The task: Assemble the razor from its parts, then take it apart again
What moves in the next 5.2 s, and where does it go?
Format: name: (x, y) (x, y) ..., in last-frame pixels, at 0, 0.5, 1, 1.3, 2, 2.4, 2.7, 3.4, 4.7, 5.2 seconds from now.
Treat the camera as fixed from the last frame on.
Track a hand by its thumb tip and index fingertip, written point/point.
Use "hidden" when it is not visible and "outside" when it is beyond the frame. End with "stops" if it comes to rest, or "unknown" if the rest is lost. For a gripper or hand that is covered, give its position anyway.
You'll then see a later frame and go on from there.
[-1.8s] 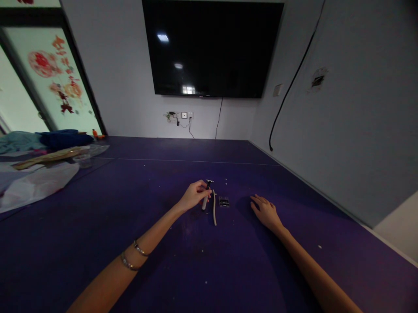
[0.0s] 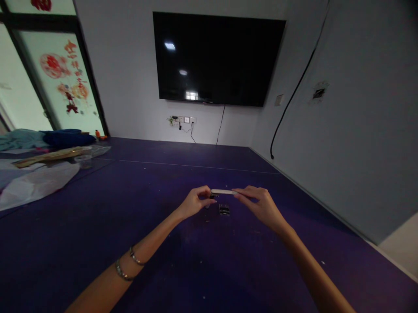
white toothbrush: (232, 193) (232, 196) (237, 192) (233, 196) (233, 196) (233, 197) (236, 195) (238, 195) (238, 200) (243, 197)

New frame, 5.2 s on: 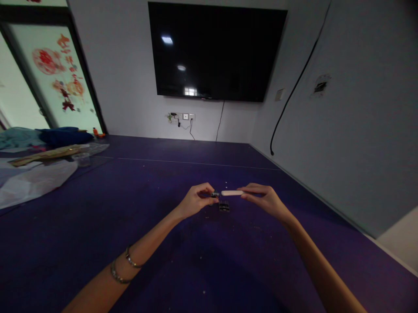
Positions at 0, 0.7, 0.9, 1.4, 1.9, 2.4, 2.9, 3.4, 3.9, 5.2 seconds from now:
black and silver razor handle: (213, 197) (212, 199) (210, 193) (202, 186) (206, 187) (204, 187) (206, 188) (206, 188) (208, 188) (209, 191)
white toothbrush: (242, 193) (240, 190) (242, 180) (232, 195) (228, 209) (227, 212) (227, 209) (227, 207) (226, 206) (224, 212)
left hand: (219, 202)/(215, 198) (219, 200)/(213, 198) (215, 192)/(209, 193) (204, 183)/(209, 184) (209, 186)/(212, 190) (208, 186)/(210, 191) (209, 189)/(211, 192) (209, 189)/(211, 192) (210, 190)/(212, 193) (212, 193)/(214, 195)
right hand: (242, 196)/(236, 192) (241, 193)/(235, 188) (242, 186)/(238, 181) (230, 189)/(226, 184) (225, 203)/(222, 193) (225, 206)/(222, 195) (225, 205)/(222, 196) (224, 204)/(221, 194) (223, 204)/(220, 194) (223, 209)/(221, 197)

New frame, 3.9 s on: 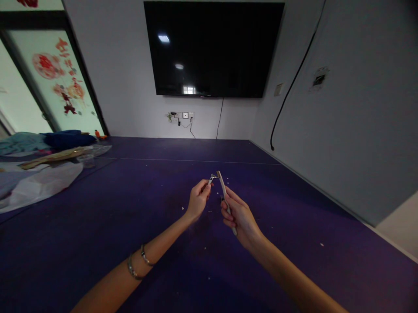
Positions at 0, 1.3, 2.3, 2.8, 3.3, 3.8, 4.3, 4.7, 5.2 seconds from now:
black and silver razor handle: (209, 183) (211, 186) (212, 189) (214, 188) (216, 189) (216, 190) (216, 195) (219, 198) (219, 193)
white toothbrush: (227, 199) (225, 205) (246, 184) (238, 186) (238, 188) (241, 190) (241, 189) (239, 191) (241, 188)
left hand: (212, 184)/(213, 187) (214, 187)/(216, 190) (218, 191)/(215, 190) (216, 189)/(219, 190) (219, 191)/(221, 192) (219, 192)/(221, 193) (221, 193)/(222, 196) stops
right hand: (224, 197)/(221, 188) (224, 202)/(222, 191) (246, 177)/(242, 189) (237, 181)/(240, 195) (239, 183)/(240, 196) (240, 184)/(240, 197) (241, 184)/(242, 198) (239, 186)/(241, 199) (243, 183)/(241, 196)

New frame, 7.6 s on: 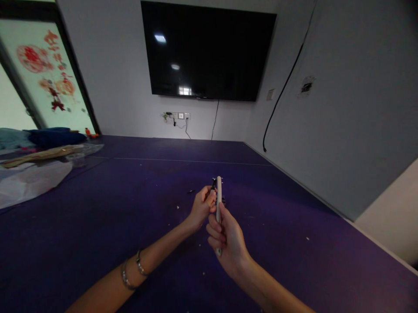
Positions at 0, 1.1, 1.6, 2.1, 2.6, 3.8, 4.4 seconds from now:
black and silver razor handle: (213, 189) (207, 187) (205, 191) (208, 197) stops
white toothbrush: (219, 213) (218, 210) (234, 172) (221, 185) (223, 184) (222, 184) (226, 183)
left hand: (218, 191)/(218, 193) (213, 188)/(213, 190) (211, 189)/(209, 191) (211, 197)/(211, 197) stops
right hand: (219, 204)/(214, 216) (218, 199)/(214, 206) (231, 169)/(227, 175) (218, 182)/(226, 192) (220, 183)/(227, 192) (219, 183)/(227, 192) (223, 182)/(229, 192)

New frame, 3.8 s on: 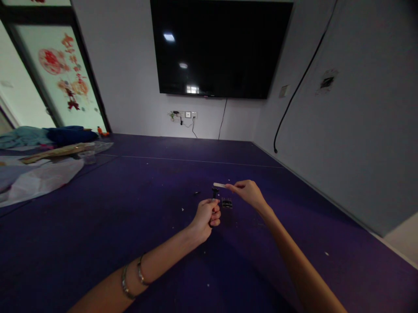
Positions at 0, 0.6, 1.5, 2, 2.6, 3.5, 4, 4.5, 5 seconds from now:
black and silver razor handle: (214, 202) (215, 201) (215, 193) (215, 194) (215, 194) (205, 184) (206, 183) (207, 184) (210, 190)
white toothbrush: (230, 187) (234, 187) hidden (245, 186) (243, 189) (246, 173) (219, 213) (218, 216) (220, 217)
left hand: (219, 201)/(217, 201) (220, 200)/(218, 201) (220, 194)/(222, 194) (219, 194)/(221, 195) (219, 194)/(221, 196) (209, 183)/(210, 183) (209, 184)/(211, 184) (211, 185)/(211, 185) (214, 189)/(215, 190)
right hand: (227, 186)/(235, 196) (230, 185)/(237, 196) (234, 185)/(243, 196) (236, 185)/(246, 197) (237, 186)/(246, 199) (241, 173)/(238, 182) (219, 205)/(222, 208) (217, 206)/(222, 211) (230, 200)/(227, 200)

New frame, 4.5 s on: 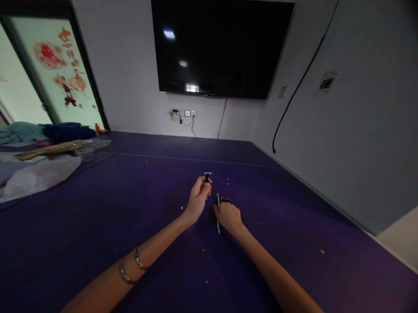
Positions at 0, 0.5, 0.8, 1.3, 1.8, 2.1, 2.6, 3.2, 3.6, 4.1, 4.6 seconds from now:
black and silver razor handle: (206, 183) (210, 189) (211, 190) (211, 191) (211, 191) (214, 196) (217, 202) stops
dark razor blade cartridge: (225, 200) (225, 200) (225, 200) (225, 194) (225, 187) stops
left hand: (210, 183)/(211, 183) (214, 187)/(215, 188) (215, 190)/(216, 190) (215, 190)/(216, 191) (215, 190)/(216, 190) (220, 193)/(219, 191) (227, 205)/(216, 200) (228, 208)/(221, 205) (228, 207)/(220, 204) (227, 206)/(219, 204) (226, 203)/(218, 203)
right hand: (216, 205)/(221, 210) (229, 198)/(226, 199) (227, 201)/(225, 200) (229, 196)/(224, 196) (230, 192)/(224, 188) (229, 190)/(225, 184) (230, 189)/(225, 180) (228, 189)/(221, 181) (227, 190)/(221, 182) (227, 189)/(225, 183) (228, 189)/(229, 186)

